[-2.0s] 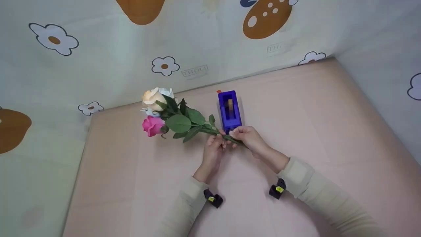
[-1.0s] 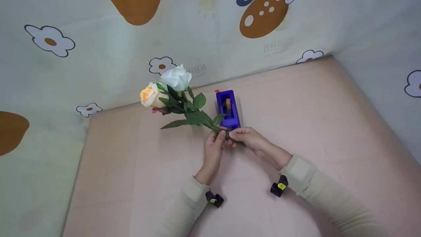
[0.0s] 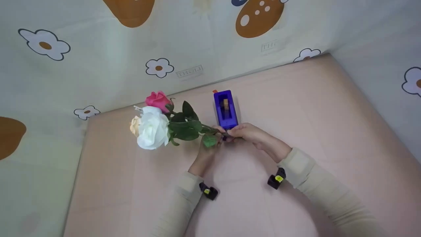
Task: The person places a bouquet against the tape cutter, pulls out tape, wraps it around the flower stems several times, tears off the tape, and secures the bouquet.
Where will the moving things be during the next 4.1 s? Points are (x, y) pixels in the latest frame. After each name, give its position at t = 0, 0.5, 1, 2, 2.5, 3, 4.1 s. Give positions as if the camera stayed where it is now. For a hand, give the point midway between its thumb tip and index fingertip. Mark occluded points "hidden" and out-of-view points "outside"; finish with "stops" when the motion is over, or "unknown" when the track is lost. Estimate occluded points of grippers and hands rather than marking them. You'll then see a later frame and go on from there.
bouquet of roses: (180, 126) (180, 123) (181, 139) (187, 146) (189, 148) (176, 146) (175, 146)
left hand: (221, 134) (223, 132) (221, 134) (222, 135) (230, 142) (222, 128) (221, 127)

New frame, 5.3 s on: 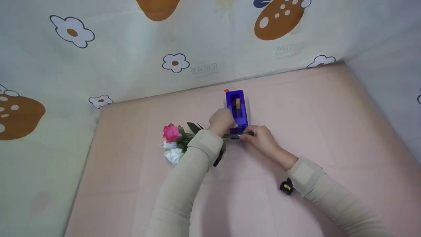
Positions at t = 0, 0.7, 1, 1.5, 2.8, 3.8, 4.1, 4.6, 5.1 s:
right hand: (239, 139) (239, 139) (238, 139) (239, 139) (240, 141) (240, 141) (242, 144) (242, 145) (250, 142)

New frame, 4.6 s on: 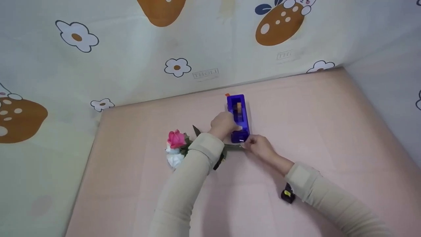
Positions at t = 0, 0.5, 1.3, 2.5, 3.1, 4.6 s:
bouquet of roses: (186, 146) (193, 147) (202, 158) (219, 113) (202, 92) (206, 110)
left hand: (234, 127) (233, 123) (150, 110) (163, 120) (239, 126) (234, 131)
right hand: (243, 149) (252, 146) (247, 151) (272, 129) (249, 131) (242, 133)

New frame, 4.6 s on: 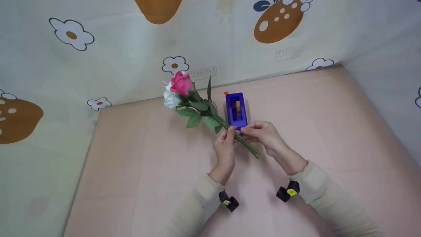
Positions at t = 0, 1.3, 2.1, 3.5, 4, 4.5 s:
bouquet of roses: (204, 109) (207, 107) (198, 113) (210, 101) (206, 103) (210, 101)
right hand: (241, 131) (236, 150) (245, 133) (239, 139) (241, 141) (236, 144)

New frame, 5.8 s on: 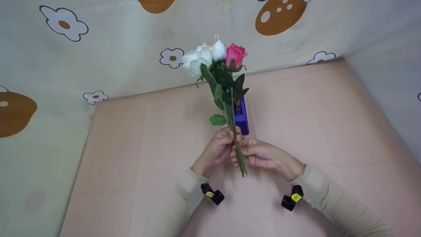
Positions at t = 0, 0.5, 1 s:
bouquet of roses: (225, 92) (181, 100) hidden
left hand: (233, 134) (190, 133) unknown
right hand: (233, 152) (277, 124) unknown

